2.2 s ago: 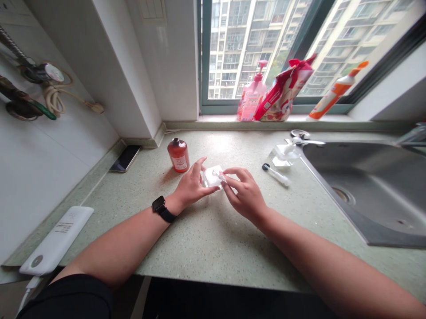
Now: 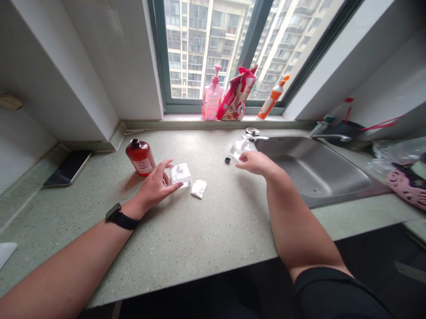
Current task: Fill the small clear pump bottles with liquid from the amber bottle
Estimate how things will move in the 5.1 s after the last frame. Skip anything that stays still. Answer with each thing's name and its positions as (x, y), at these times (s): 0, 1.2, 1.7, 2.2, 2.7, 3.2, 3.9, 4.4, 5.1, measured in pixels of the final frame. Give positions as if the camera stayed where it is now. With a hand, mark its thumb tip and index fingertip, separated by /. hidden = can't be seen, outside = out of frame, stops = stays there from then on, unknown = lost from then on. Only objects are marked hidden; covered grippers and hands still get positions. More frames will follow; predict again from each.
white pump head with tube: (238, 161) (191, 158) (184, 164) (183, 170) stops
right hand: (237, 167)/(239, 167) (184, 163)/(186, 158) (181, 172)/(178, 168) (184, 175)/(177, 174) (181, 180)/(180, 171) (179, 178)/(181, 170) (180, 180)/(181, 171) (180, 179)/(180, 169) (185, 177)/(180, 172)

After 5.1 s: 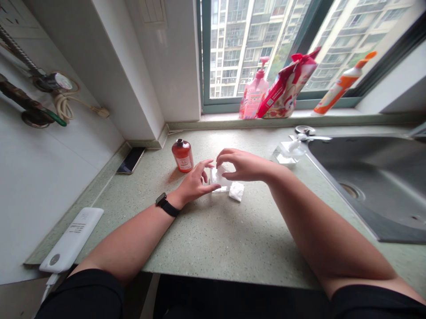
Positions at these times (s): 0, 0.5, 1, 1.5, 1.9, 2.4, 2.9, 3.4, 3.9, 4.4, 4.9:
small clear square bottle: (220, 180) (220, 180) (220, 178) (220, 178) (220, 179) (219, 179) (214, 177) (243, 164) (334, 169) (322, 169) (315, 171)
white pump head with tube: (224, 169) (225, 168) (225, 168) (224, 168) (224, 169) (223, 168) (219, 166) (240, 153) (327, 154) (321, 157) (320, 158)
left hand: (220, 187)/(215, 162) (220, 188)/(214, 162) (220, 187)/(214, 162) (220, 187)/(214, 162) (220, 187)/(214, 161) (221, 186)/(212, 161) (223, 185)/(208, 162) (219, 182)/(210, 160) (218, 179)/(214, 166) (218, 179)/(215, 168) (202, 170)/(199, 162)
right hand: (222, 177)/(217, 172) (220, 177)/(219, 172) (219, 177)/(219, 171) (220, 175)/(217, 170) (221, 177)/(215, 173) (219, 174)/(216, 170) (215, 172)/(216, 168) (232, 159)/(231, 155) (313, 163)/(311, 159) (310, 167)/(308, 162) (268, 156)/(271, 150)

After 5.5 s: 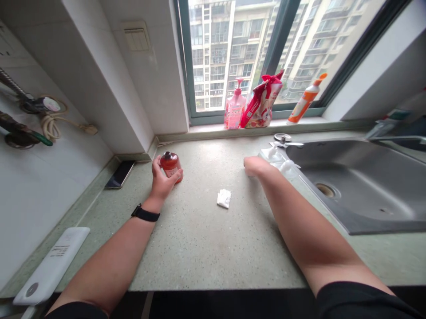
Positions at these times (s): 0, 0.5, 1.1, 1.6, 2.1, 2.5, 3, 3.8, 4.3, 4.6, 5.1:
amber bottle: (172, 167) (181, 167) (189, 172) (188, 173) (189, 173) (190, 173) (190, 174) (191, 176) (202, 168) (248, 155) (260, 162)
small black bottle cap: (236, 164) (219, 158) (198, 165) (199, 167) (202, 169) (203, 169) (203, 171) (203, 171) (216, 154) (263, 141) (263, 144)
left hand: (180, 171)/(160, 156) (188, 176)/(174, 161) (196, 183)/(187, 164) (194, 182)/(187, 164) (192, 182)/(188, 164) (191, 182)/(190, 165) (191, 182)/(190, 165) (194, 183)/(190, 166) (199, 187)/(186, 161) (195, 183)/(189, 166) (195, 181)/(190, 169)
right hand: (248, 174)/(244, 172) (217, 160)/(218, 160) (198, 167)/(201, 161) (200, 170)/(199, 167) (204, 173)/(201, 163) (203, 172)/(206, 170) (204, 176)/(203, 169) (201, 173)/(203, 170) (215, 154)/(215, 154) (259, 139)/(259, 142) (264, 148)/(268, 151)

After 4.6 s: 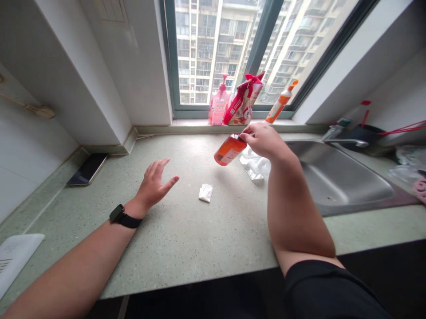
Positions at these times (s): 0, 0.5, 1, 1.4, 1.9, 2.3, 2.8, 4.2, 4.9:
amber bottle: (230, 150) (240, 157) stops
left hand: (177, 177)/(171, 160) (177, 176)/(172, 163) (177, 176)/(173, 164) (170, 170)/(169, 174) (177, 177)/(162, 185) (178, 179)/(163, 184) (179, 180)/(165, 188) (178, 180)/(178, 179) (179, 181)/(179, 180)
right hand: (240, 135)/(240, 138) (244, 144)/(248, 147) (240, 144)/(246, 144) (243, 130)/(246, 129) (196, 163)/(206, 175) (199, 173)/(206, 183) (199, 175)/(206, 184) (222, 124)/(223, 130) (238, 146)/(242, 143)

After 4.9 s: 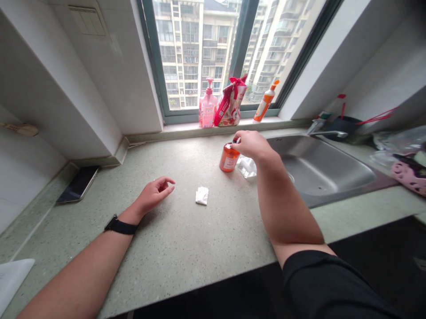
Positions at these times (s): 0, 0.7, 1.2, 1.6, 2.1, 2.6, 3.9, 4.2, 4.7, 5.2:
amber bottle: (230, 158) (169, 180) (169, 179) (169, 178) (169, 177) (168, 177) (160, 172) stops
small black bottle cap: (234, 144) (181, 168) (181, 166) (182, 166) (183, 167) (183, 167) (201, 156) (210, 165) stops
left hand: (174, 188)/(174, 186) (179, 191)/(169, 169) (176, 188)/(168, 169) (176, 187)/(165, 167) (175, 187)/(166, 167) (174, 186)/(165, 167) (166, 180)/(155, 167) (165, 180)/(152, 167) (176, 190)/(166, 170) (204, 201)/(204, 206)
right hand: (229, 147)/(232, 144) (177, 170)/(184, 170) (181, 169)/(180, 170) (180, 170)/(186, 169) (181, 175)/(179, 164) (181, 172)/(180, 165) (200, 160)/(198, 156) (211, 169)/(206, 165) (214, 166)/(211, 159) (248, 161)/(254, 155)

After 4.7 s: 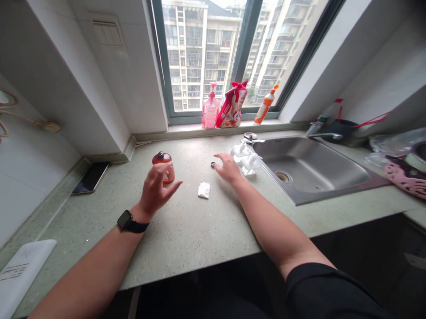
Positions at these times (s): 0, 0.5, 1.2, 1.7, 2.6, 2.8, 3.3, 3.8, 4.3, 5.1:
small clear square bottle: (248, 167) (249, 166) (223, 170) (195, 180) stops
white pump head with tube: (254, 159) (254, 158) (229, 159) (198, 173) stops
folded white tissue: (204, 190) (206, 186) (193, 206) stops
left hand: (181, 182)/(173, 164) (206, 194)/(206, 199) (180, 203)/(190, 194) (197, 186)/(191, 169) stops
right hand: (215, 163)/(213, 157) (247, 159)/(253, 154) (223, 163)/(227, 161) (193, 176)/(200, 174) (196, 177)/(197, 173) (195, 179)/(194, 175) (197, 178)/(197, 175) (196, 179)/(197, 175) (197, 179)/(198, 175) (192, 178)/(192, 172)

